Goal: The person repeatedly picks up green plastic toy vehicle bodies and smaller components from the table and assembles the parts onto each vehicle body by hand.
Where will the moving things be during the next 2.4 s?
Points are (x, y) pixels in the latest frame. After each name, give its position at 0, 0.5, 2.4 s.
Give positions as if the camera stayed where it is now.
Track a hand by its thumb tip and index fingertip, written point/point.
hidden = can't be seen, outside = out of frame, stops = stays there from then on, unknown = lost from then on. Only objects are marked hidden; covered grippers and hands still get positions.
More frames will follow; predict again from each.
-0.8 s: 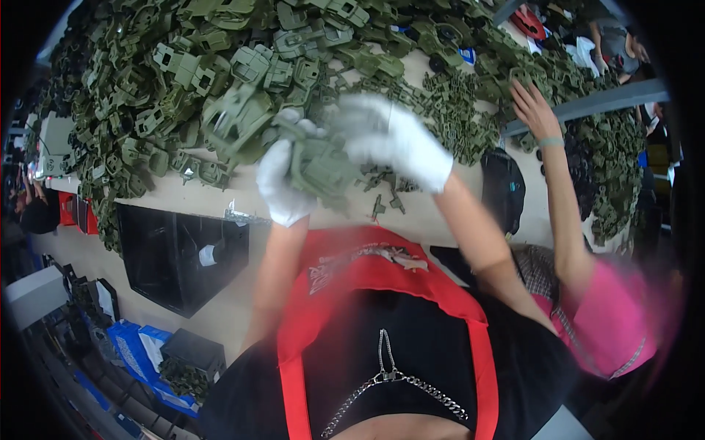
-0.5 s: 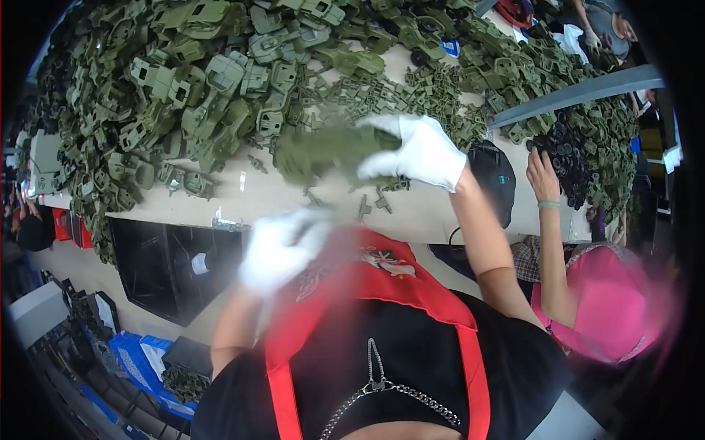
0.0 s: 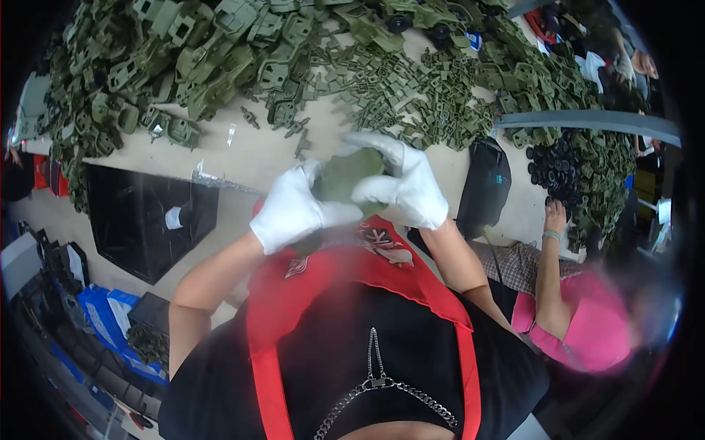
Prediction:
green plastic toy vehicle body: (344, 187) (349, 184) (415, 17)
left hand: (357, 215)/(342, 181) (320, 218)/(303, 162) (293, 95)/(277, 70)
right hand: (355, 196)/(346, 144) (401, 169)/(395, 138) (410, 52)/(430, 37)

